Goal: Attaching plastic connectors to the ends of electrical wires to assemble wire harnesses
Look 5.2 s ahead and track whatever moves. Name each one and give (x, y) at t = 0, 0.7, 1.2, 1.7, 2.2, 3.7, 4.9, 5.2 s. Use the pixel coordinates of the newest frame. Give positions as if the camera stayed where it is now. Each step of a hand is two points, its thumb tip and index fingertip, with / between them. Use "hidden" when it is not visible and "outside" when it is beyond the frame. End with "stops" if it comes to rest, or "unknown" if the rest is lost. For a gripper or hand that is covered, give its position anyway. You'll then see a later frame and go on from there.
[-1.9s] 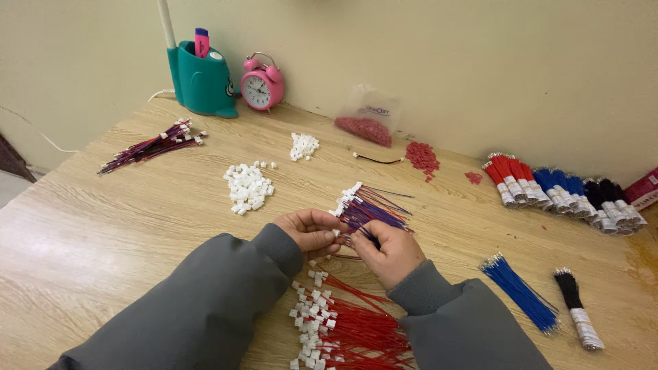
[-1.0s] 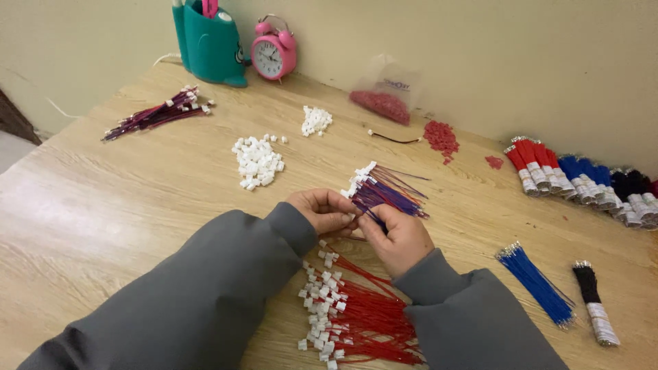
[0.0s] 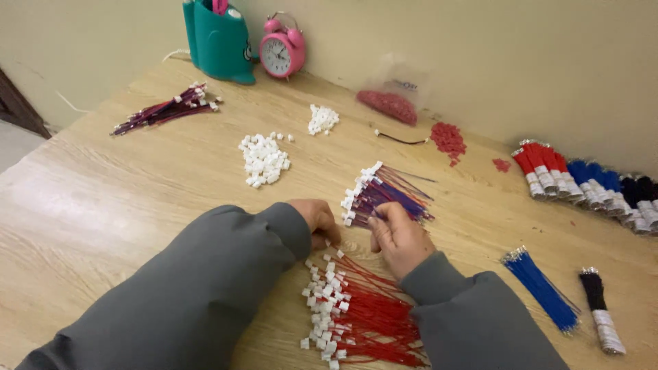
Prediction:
small bunch of blue wires: (376, 216) (377, 220) (387, 221) (386, 220) (382, 220) (375, 224) (390, 218) (387, 221)
white connector with red wire: (331, 241) (352, 215) (350, 216) (351, 217) (358, 221) hidden hidden hidden
white connector with red wire: hidden hidden hidden hidden hidden (356, 226) (354, 213) (352, 213)
left hand: (325, 241)/(337, 238) (346, 211)/(354, 206) (347, 214)/(355, 209) (344, 215)/(352, 209) (350, 218)/(356, 211) (355, 218)/(364, 207) (349, 213)/(353, 206) (349, 209)/(353, 206)
right hand: (372, 223)/(371, 224) (366, 220)/(371, 228) (368, 222)/(370, 228) (369, 226)/(368, 226) (365, 226)/(367, 226) (370, 243)/(372, 237) (373, 219)/(371, 221) (374, 222)/(372, 224)

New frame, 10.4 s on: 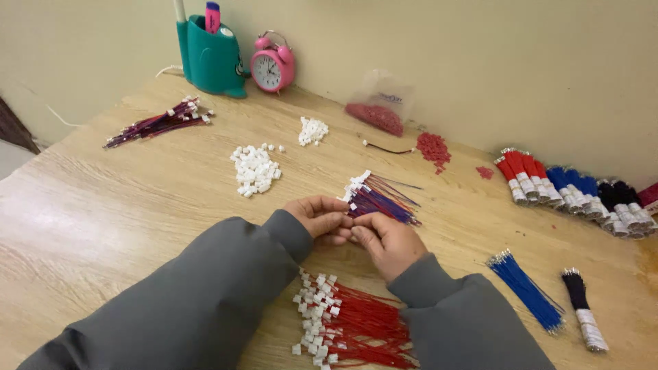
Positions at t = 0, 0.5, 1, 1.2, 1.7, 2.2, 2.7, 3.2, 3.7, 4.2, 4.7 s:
small bunch of blue wires: hidden hidden (508, 271) (507, 270) (539, 256) (503, 230) (378, 231) stops
white connector with red wire: hidden (339, 237) (338, 235) (338, 236) (339, 236) (345, 237) (355, 227) (350, 228) (351, 228) (350, 223) (350, 223)
left hand: (340, 216)/(347, 208) (332, 224)/(337, 218) (333, 225)/(337, 219) (333, 226)/(337, 219) (335, 227)/(339, 221) (347, 231)/(349, 225) (351, 222)/(349, 221) (349, 225)/(352, 224) (348, 228)/(351, 225) (344, 223)/(349, 217) (346, 225)/(348, 219)
right hand: (356, 230)/(352, 226) (381, 235)/(381, 225) (500, 281)/(520, 274) (503, 278)/(514, 278) (541, 261)/(542, 263) (492, 237)/(489, 244) (363, 233)/(370, 238) (364, 228)/(365, 236) (362, 228)/(362, 230) stops

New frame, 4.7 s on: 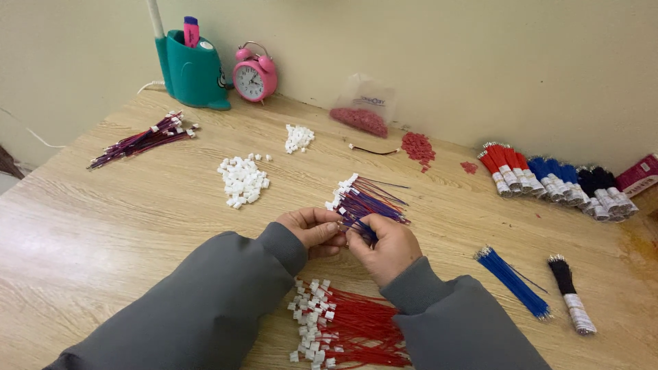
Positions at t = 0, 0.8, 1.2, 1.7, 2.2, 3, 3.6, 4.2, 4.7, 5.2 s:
small bunch of blue wires: (366, 232) (362, 265) (368, 256) (373, 232) (375, 233) (375, 233) (372, 231) (374, 228) (362, 228) (357, 232)
white connector with red wire: hidden hidden (339, 252) (346, 238) (343, 233) (341, 231) (344, 232) (347, 225) hidden hidden
left hand: (336, 228)/(338, 222) (339, 232)/(339, 217) (340, 225)/(344, 223) (345, 236)/(346, 235) (338, 230)/(345, 227) (338, 230)/(344, 226) (340, 232)/(344, 228) (334, 226)/(337, 219) (339, 228)/(345, 218) (345, 229)/(346, 225)
right hand: (350, 234)/(356, 234) (353, 275)/(356, 268) (359, 267)/(365, 261) (369, 237)/(370, 242) (363, 236)/(366, 240) (361, 238)/(362, 238) (359, 237)/(363, 240) (361, 228)/(365, 235) (354, 236)/(347, 231) (351, 238)/(359, 252)

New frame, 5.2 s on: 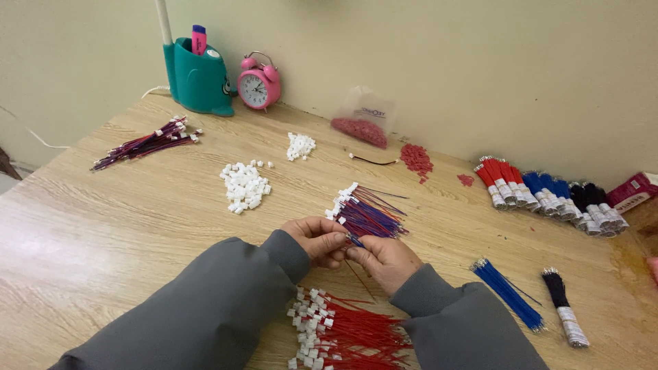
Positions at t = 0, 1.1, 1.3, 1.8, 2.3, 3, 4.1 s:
small bunch of blue wires: (357, 242) (375, 237) (376, 237) (377, 237) (376, 239) (371, 240) (356, 274)
white connector with red wire: (344, 245) (340, 238) (341, 237) (339, 239) (341, 239) (341, 240) (333, 235)
left hand: (345, 238)/(345, 234) (335, 230)/(342, 233) (335, 233)/(341, 231) (338, 240)/(340, 225) (338, 239)/(341, 224) (340, 242)/(342, 226) (332, 226)/(338, 220)
right hand: (351, 248)/(358, 261) (357, 247)/(357, 240) (358, 246)/(358, 242) (360, 243)/(362, 242) (360, 245)/(363, 247) (356, 248)/(358, 249) (345, 292)/(353, 284)

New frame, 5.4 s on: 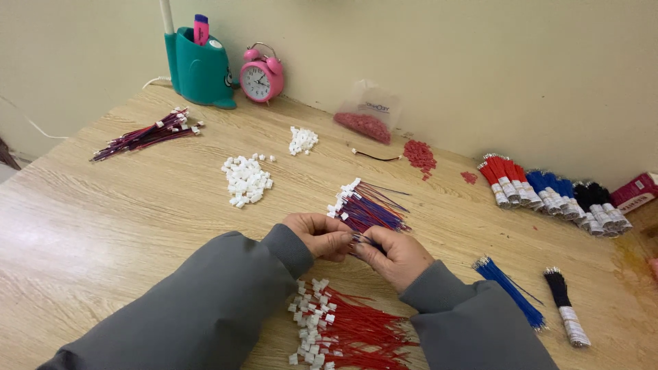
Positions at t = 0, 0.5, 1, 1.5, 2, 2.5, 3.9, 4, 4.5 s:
small bunch of blue wires: (370, 243) (375, 238) (378, 234) (377, 236) (380, 221) (349, 278) (379, 231) stops
left hand: (352, 237)/(350, 232) (348, 236)/(348, 232) (342, 234)/(346, 222) (344, 235)/(346, 223) (342, 233)/(343, 223) (338, 227)/(342, 221) (341, 226)/(345, 229) stops
right hand: (359, 249)/(362, 257) (358, 243)/(361, 243) (362, 241)/(363, 238) (360, 242)/(361, 243) (375, 223)/(375, 231) (339, 299)/(341, 285) (364, 238)/(365, 236) (363, 239)/(363, 238) (359, 238)/(359, 240)

